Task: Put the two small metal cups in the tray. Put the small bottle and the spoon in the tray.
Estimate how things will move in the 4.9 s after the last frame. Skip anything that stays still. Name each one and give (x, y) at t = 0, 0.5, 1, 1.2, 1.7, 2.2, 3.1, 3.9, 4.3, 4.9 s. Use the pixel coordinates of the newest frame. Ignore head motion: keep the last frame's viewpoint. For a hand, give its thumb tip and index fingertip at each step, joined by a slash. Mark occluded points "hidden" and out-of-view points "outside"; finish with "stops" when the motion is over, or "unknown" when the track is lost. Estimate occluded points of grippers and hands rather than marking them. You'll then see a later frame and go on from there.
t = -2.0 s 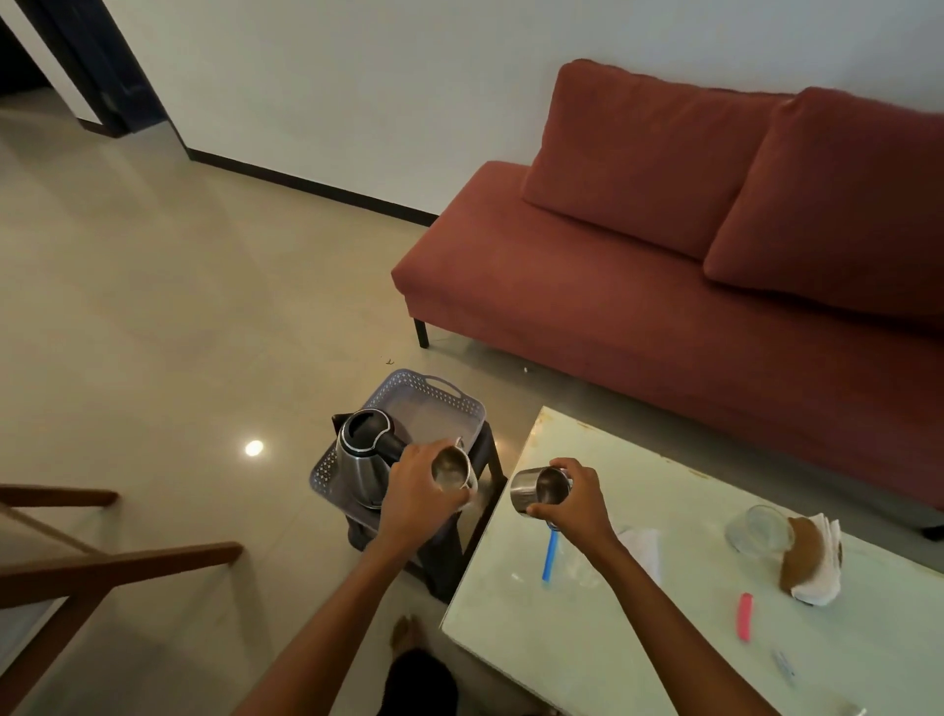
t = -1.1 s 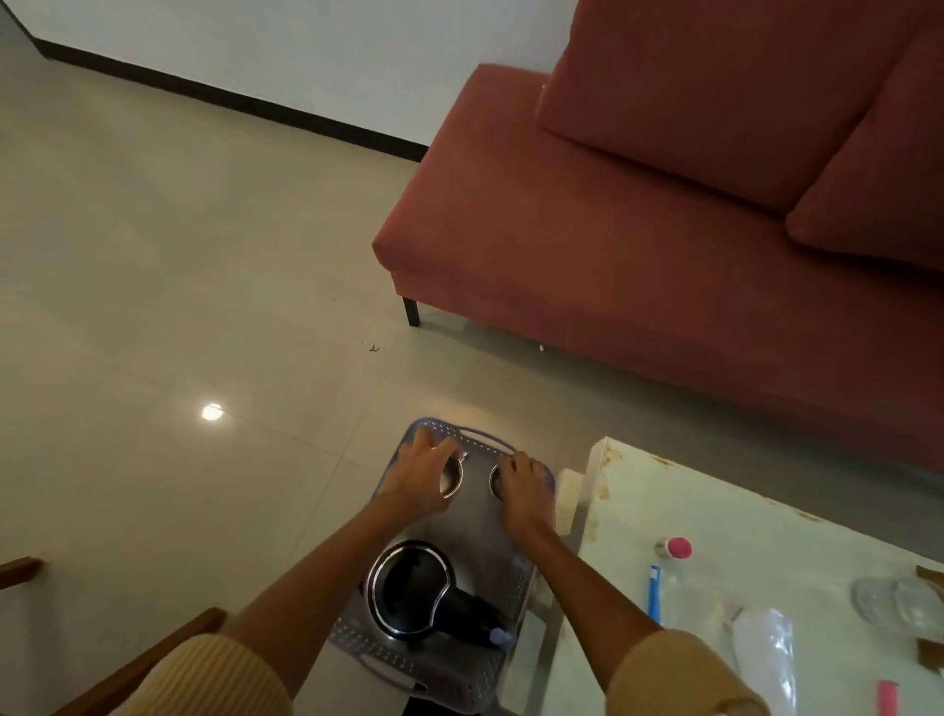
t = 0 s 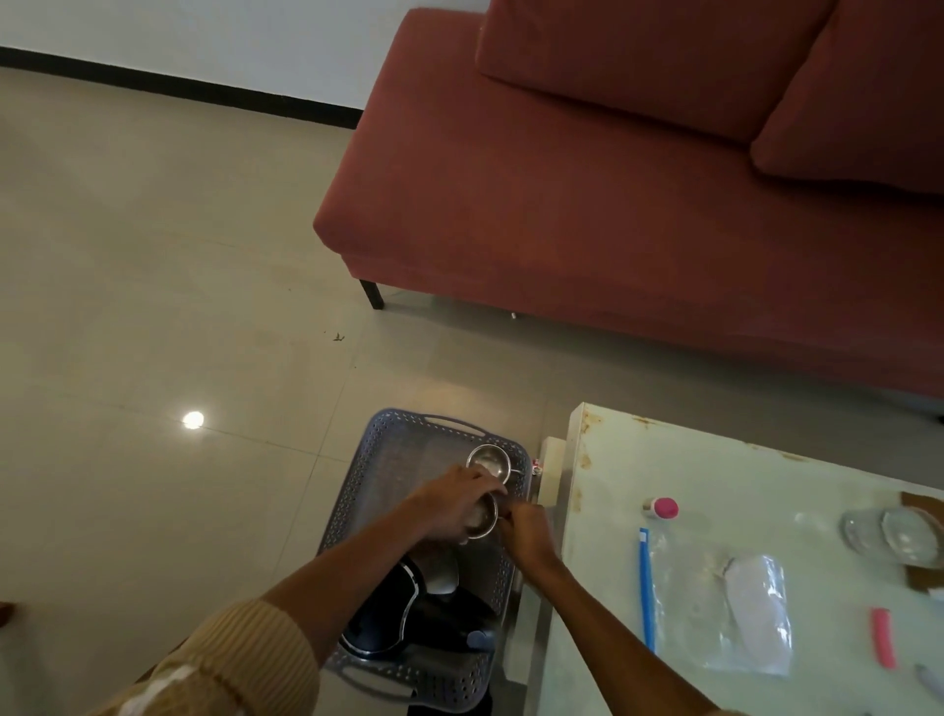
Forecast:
small bottle with pink cap: (662, 508) (662, 508) (662, 508) (662, 508) (662, 508) (665, 510) (891, 654) (867, 701) outside (487, 589)
green plastic measuring spoon: hidden hidden hidden hidden outside outside outside outside outside (706, 709)
left hand: (465, 539)/(501, 484) (447, 505)/(443, 492) (453, 507)/(452, 510) (457, 504)/(451, 493) (616, 556)/(624, 538) (680, 545)/(671, 493) (919, 660)/(901, 649) (895, 705)/(881, 704) outside (497, 603)/(494, 577)
right hand: (495, 513)/(487, 524) (506, 519)/(499, 521) (509, 521)/(504, 519) (515, 524)/(510, 521) (650, 639)/(634, 637) (796, 700)/(777, 681) outside outside outside outside/(655, 667)

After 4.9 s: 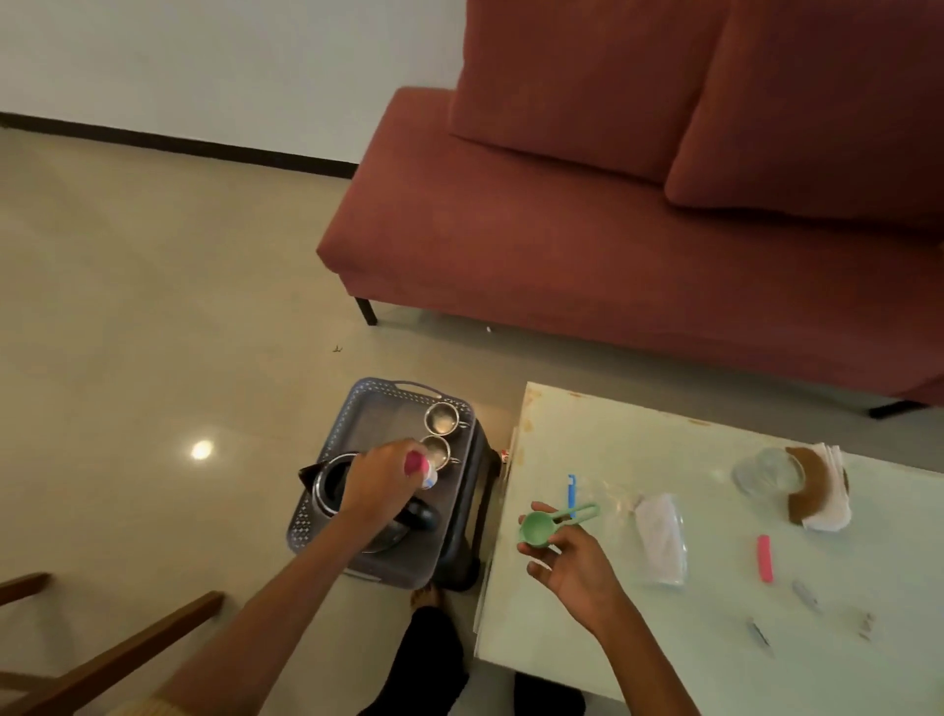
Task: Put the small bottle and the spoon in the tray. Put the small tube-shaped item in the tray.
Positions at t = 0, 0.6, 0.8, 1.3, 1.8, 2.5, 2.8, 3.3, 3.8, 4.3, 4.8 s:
small bottle with pink cap: (420, 468) hidden hidden hidden hidden (436, 485) stops
green plastic measuring spoon: (552, 523) (524, 545) (541, 557) (547, 565) (474, 500) (401, 425) (414, 422) (414, 428) (418, 434) (418, 434) hidden
left hand: (422, 465)/(423, 454) (437, 476)/(445, 468) (436, 486)/(445, 481) (438, 483)/(447, 474) (471, 476)/(466, 485) (391, 441)/(388, 431) (405, 433)/(403, 433) (412, 448)/(409, 445) (474, 426)/(484, 421) (675, 585)/(677, 582) (759, 607)/(756, 606)
right hand: (548, 540)/(530, 512) (514, 566)/(503, 536) (519, 577)/(523, 548) (521, 586)/(531, 553) (475, 514)/(478, 484) (526, 582)/(504, 512) (524, 579)/(503, 551) (522, 568)/(527, 533) (564, 542)/(566, 512) (754, 639)/(746, 605) (838, 664)/(832, 638)

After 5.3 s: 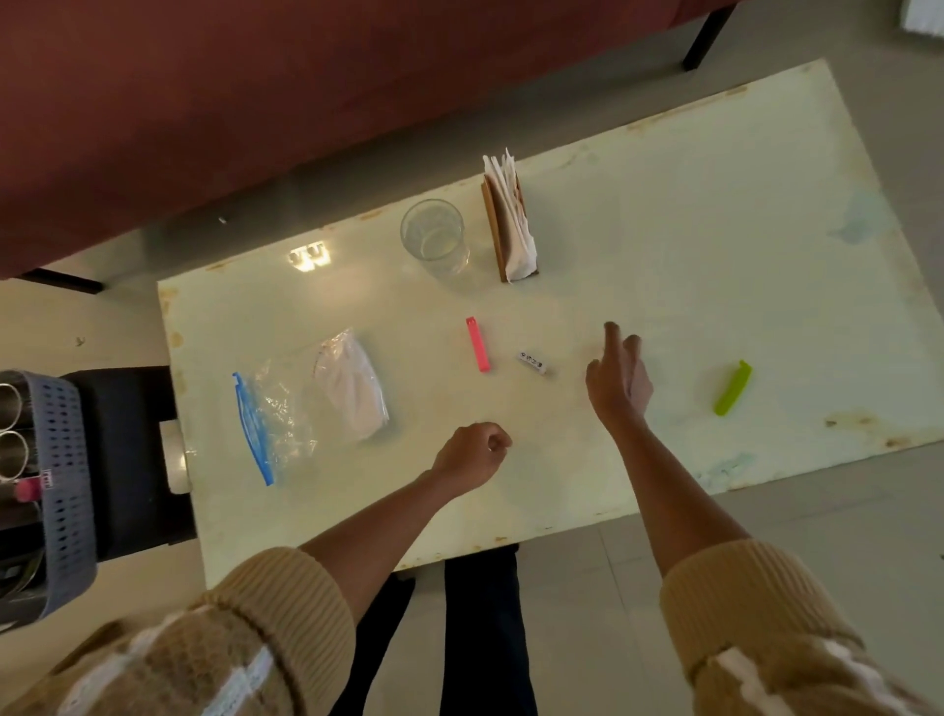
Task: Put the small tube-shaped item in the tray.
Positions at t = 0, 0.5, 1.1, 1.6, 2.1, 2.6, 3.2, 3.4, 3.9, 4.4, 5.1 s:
small white battery: (496, 441) (464, 441) (426, 439) (409, 454) (392, 468) (365, 459) (312, 465) (284, 469) (253, 502) (262, 477) (197, 522)
small white battery: (579, 383) (554, 410) (482, 433) (482, 433) (482, 433) (456, 433) (390, 416) (368, 410) (367, 518) hidden hidden
small white battery: (533, 362) (533, 362) (526, 359) (469, 409) (408, 462) (381, 479) (332, 476) (324, 478) (302, 484) (281, 490) (215, 512)
small white battery: hidden hidden hidden hidden hidden hidden hidden hidden (307, 365) (307, 365) (255, 398)
clear zip bag with blue seal: (313, 403) (313, 403) (313, 403) (313, 403) (313, 403) (313, 403) (313, 403) (301, 405) (293, 491) (311, 483) (311, 483)
left hand: (498, 447)/(508, 448) (500, 432)/(512, 437) (429, 439)/(433, 447) (414, 454)/(413, 469) (398, 457)/(401, 469) (374, 459)/(381, 461) (315, 462)/(319, 462) (282, 469)/(293, 465) (241, 500)/(256, 493) (258, 476)/(267, 470) (181, 497)/(207, 487)
right hand: (611, 364)/(609, 339) (550, 410)/(553, 388) (525, 383)/(518, 351) (510, 416)/(492, 392) (414, 471)/(403, 444) (468, 441)/(460, 433) (369, 420)/(393, 397) (365, 423)/(367, 410) (362, 520)/(348, 507) (348, 425)/(350, 413) (258, 411)/(251, 381)

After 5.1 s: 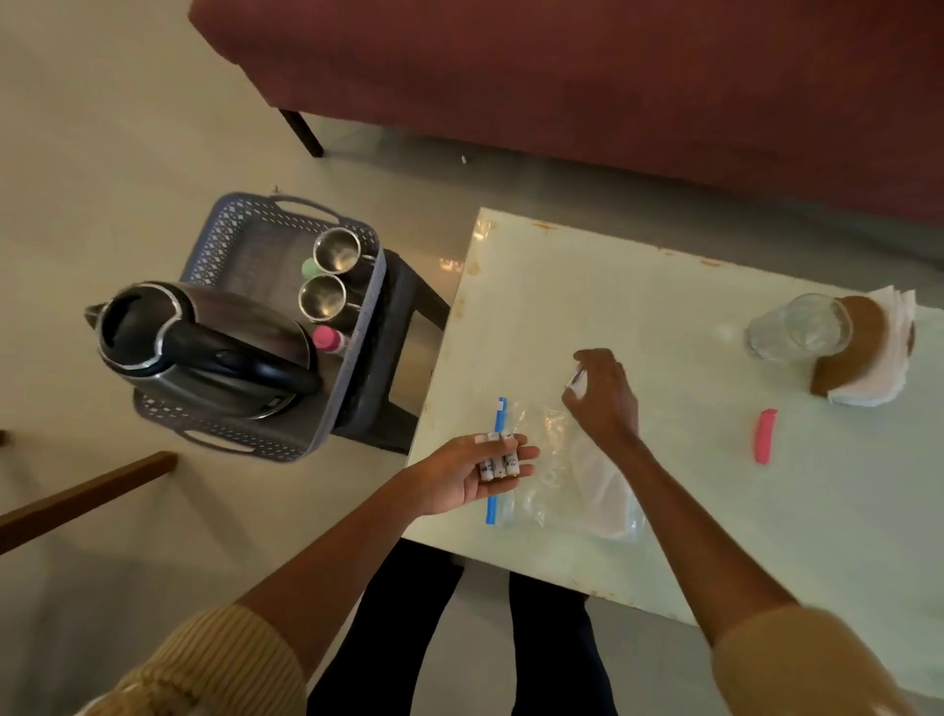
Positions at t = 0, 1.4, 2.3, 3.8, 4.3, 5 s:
small white battery: (577, 378) (215, 635) hidden hidden hidden hidden
left hand: (514, 440)/(527, 440) (201, 700)/(253, 648) outside outside outside outside/(5, 217)
right hand: (572, 390)/(576, 360) (213, 621)/(208, 605) outside (233, 280)/(215, 272) (211, 308)/(192, 308) outside

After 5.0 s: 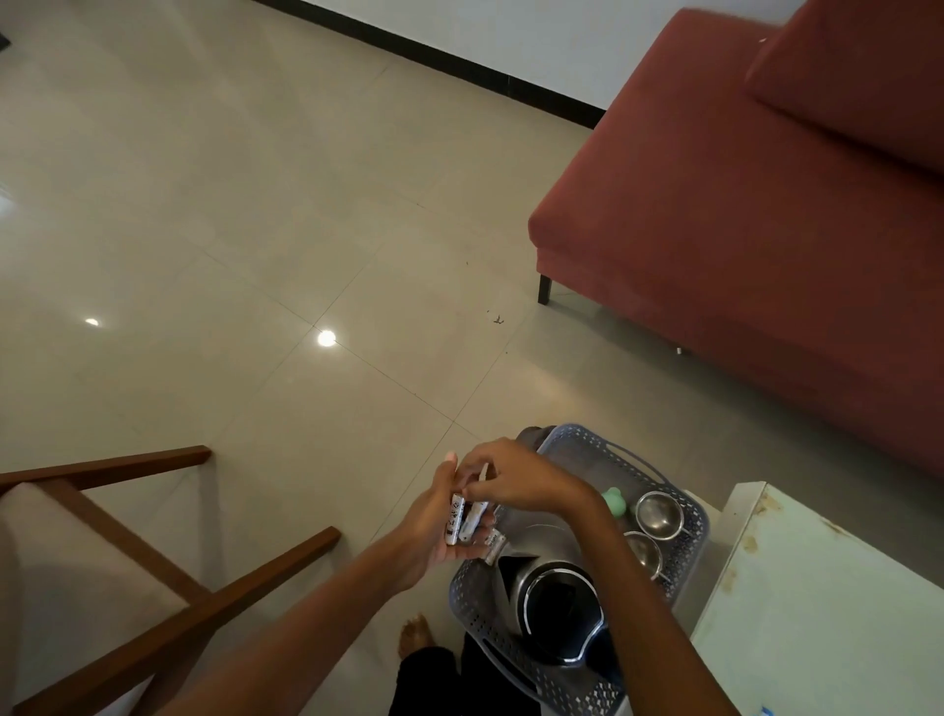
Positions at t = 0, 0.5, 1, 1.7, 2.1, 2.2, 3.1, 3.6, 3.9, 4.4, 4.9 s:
left hand: (455, 452)/(501, 493) (477, 449)/(518, 512) (468, 450)/(486, 471) (459, 485)/(478, 508) (456, 500)/(475, 521) (454, 501)/(473, 521) (444, 507)/(462, 522) (457, 526)/(468, 530) (468, 537)/(485, 538) outside/(534, 715) outside
right hand: (461, 490)/(452, 489) (480, 519)/(470, 506) (546, 502)/(546, 499) (541, 493)/(541, 497) (538, 495)/(543, 495) (537, 499)/(538, 509) (515, 512)/(510, 512) (503, 500)/(511, 516) (521, 510)/(508, 499) outside outside

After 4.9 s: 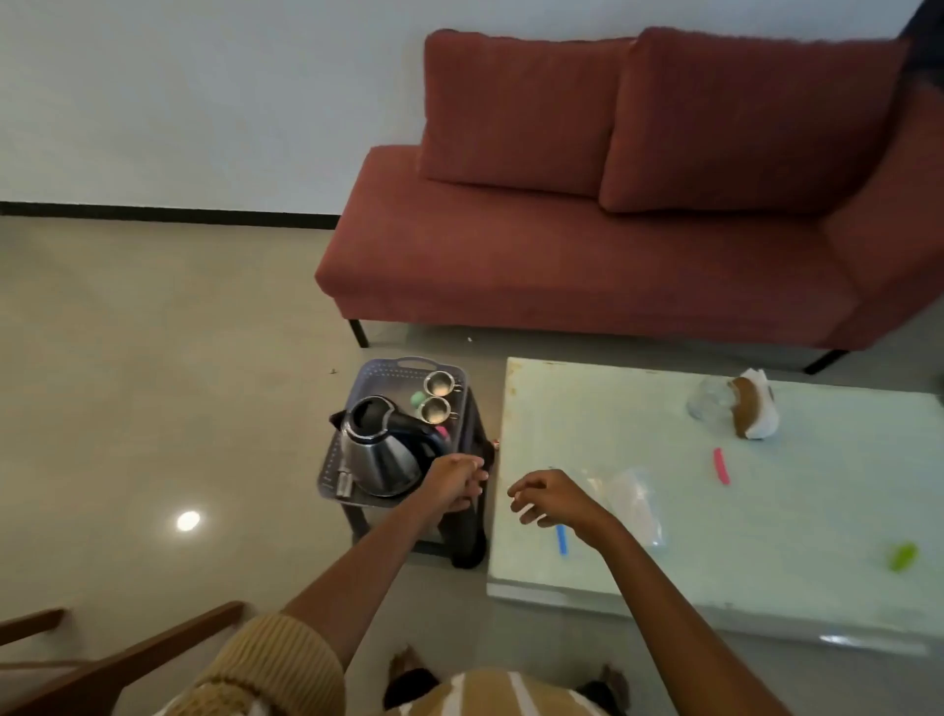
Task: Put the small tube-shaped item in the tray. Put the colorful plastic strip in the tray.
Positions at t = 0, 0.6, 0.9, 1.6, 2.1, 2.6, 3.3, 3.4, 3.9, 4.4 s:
lime green plastic clip: (903, 557) (903, 557) (903, 557) (922, 558) (865, 541) (741, 493) (638, 510) (643, 524) (688, 481) (665, 474)
pink plastic clip: (720, 466) (720, 466) (720, 466) (720, 466) (720, 466) (720, 466) (714, 489) (719, 484) (714, 462) (691, 468)
left hand: (474, 465)/(487, 464) (663, 513)/(661, 521) (710, 491)/(710, 498) (847, 493)/(849, 499) (835, 518)/(835, 520) (779, 476)/(779, 478) (657, 493)/(670, 502) (663, 495)/(666, 499) (723, 458)/(717, 455) (708, 458)/(688, 447)
right hand: (522, 496)/(510, 500) (738, 533)/(725, 535) (806, 551)/(796, 554) outside/(936, 562) (892, 556)/(879, 547) (788, 502)/(789, 497) (735, 505)/(727, 497) (739, 498)/(734, 497) (742, 478)/(747, 469) (727, 467)/(732, 465)

